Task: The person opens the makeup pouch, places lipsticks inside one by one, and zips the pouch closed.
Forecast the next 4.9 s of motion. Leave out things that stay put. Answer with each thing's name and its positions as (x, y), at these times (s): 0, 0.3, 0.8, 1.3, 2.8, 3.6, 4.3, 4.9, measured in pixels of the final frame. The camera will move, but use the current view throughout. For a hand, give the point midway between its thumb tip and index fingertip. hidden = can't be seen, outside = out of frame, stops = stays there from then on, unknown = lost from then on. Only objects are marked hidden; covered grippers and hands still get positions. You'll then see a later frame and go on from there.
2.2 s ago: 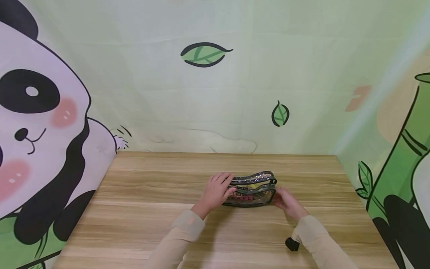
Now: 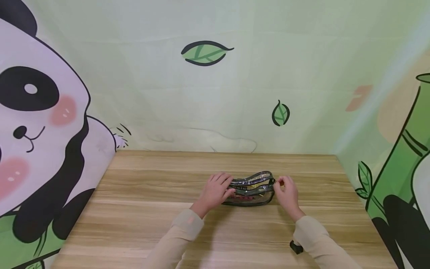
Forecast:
right hand: (270, 180) (269, 179) (267, 177) (273, 180) (263, 179) (258, 179) (256, 180) (243, 183)

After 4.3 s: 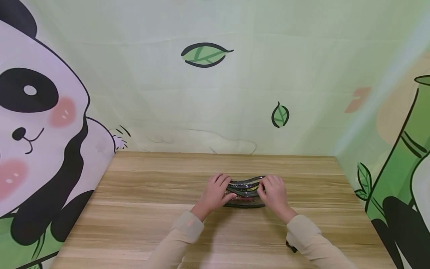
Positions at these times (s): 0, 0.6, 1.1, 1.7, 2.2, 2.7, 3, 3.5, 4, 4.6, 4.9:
left hand: (230, 182) (231, 183) (231, 183) (230, 182) (231, 183) (231, 183) (231, 183) (231, 184) (231, 183) (235, 182) (239, 187)
right hand: (256, 181) (243, 185) (238, 185) (231, 186) (240, 186) (245, 186) (251, 183) (259, 180) (262, 181) stops

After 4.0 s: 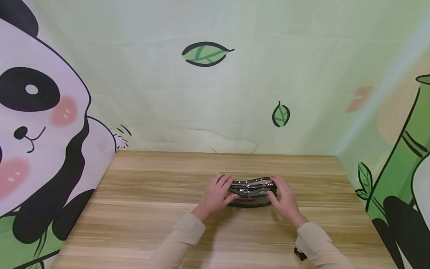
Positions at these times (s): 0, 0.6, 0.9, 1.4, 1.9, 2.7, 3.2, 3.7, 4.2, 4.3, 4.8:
left hand: (232, 183) (236, 182) (240, 186) (241, 187) (241, 187) (238, 184) (231, 183) (231, 182) (228, 181) (227, 181) (223, 179)

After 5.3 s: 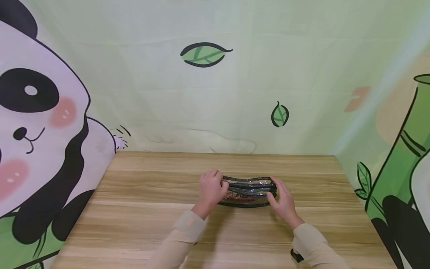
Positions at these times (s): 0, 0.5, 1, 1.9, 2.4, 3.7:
left hand: (219, 178) (213, 179) (209, 177) (205, 177) (204, 177) (204, 182)

